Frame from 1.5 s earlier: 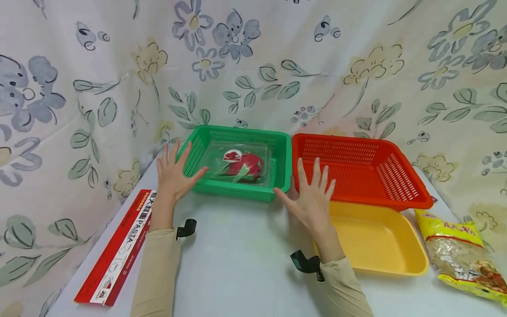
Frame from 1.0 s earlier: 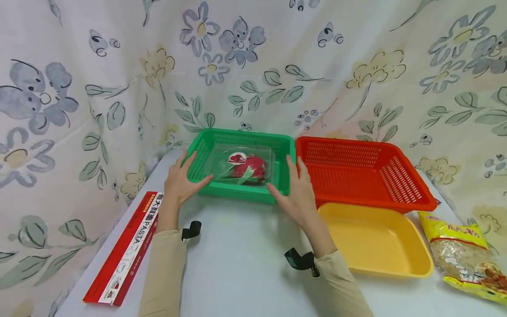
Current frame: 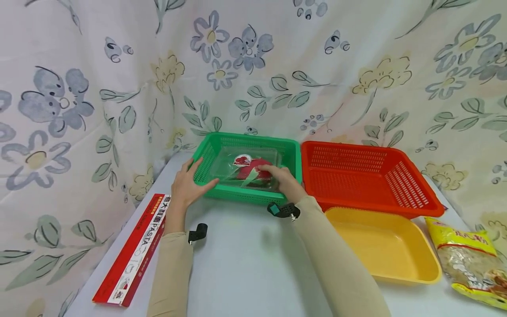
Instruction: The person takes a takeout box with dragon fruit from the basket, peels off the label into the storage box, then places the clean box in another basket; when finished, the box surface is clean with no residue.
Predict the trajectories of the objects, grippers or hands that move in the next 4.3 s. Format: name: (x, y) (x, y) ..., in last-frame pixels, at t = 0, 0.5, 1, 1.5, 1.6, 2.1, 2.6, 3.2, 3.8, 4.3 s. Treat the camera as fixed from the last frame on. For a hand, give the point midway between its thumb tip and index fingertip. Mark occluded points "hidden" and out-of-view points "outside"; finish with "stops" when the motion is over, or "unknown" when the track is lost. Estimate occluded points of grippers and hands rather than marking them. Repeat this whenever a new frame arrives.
clear plastic takeout box with dragon fruit: (247, 168) (249, 160) (257, 148) (278, 186) (281, 200) (274, 243) (273, 241) stops
round white and red label sticker: (242, 160) (244, 151) (256, 135) (276, 173) (277, 187) (267, 230) (267, 229) (271, 227) stops
right hand: (266, 169) (270, 157) (285, 144) (310, 184) (311, 198) (309, 244) (314, 241) (311, 221) (282, 236) (284, 236)

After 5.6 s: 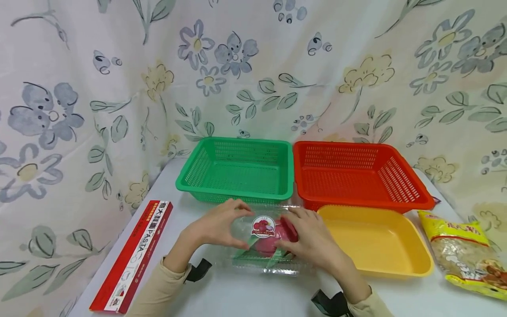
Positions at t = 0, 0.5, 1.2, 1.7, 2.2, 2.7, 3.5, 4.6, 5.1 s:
right hand: (276, 233) (266, 230) (266, 228) (265, 228) (263, 230) (260, 224) stops

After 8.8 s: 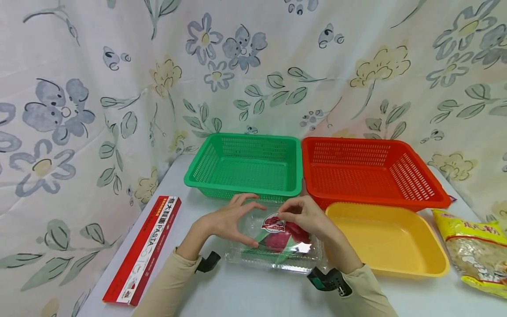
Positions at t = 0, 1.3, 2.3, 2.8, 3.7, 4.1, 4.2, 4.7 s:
round white and red label sticker: (274, 224) (275, 223) (336, 202) (352, 221) (350, 231) stops
right hand: (277, 217) (280, 217) (344, 197) (358, 215) (355, 228) (358, 226) (358, 222) (384, 186)

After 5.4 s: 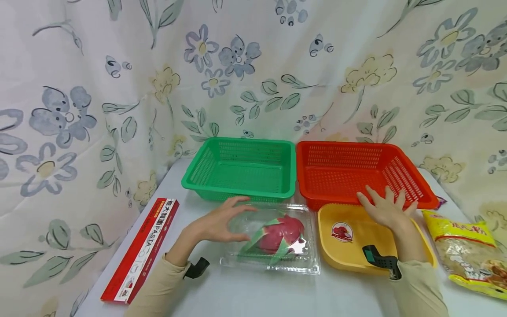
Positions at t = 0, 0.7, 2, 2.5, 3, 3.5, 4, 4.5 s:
clear plastic takeout box with dragon fruit: (269, 237) (269, 237) (269, 237) (269, 241) (267, 243) (266, 237) (280, 217) (309, 181)
left hand: (253, 226) (239, 221) (239, 230) (236, 232) (232, 234) (225, 229) (235, 211) (261, 179)

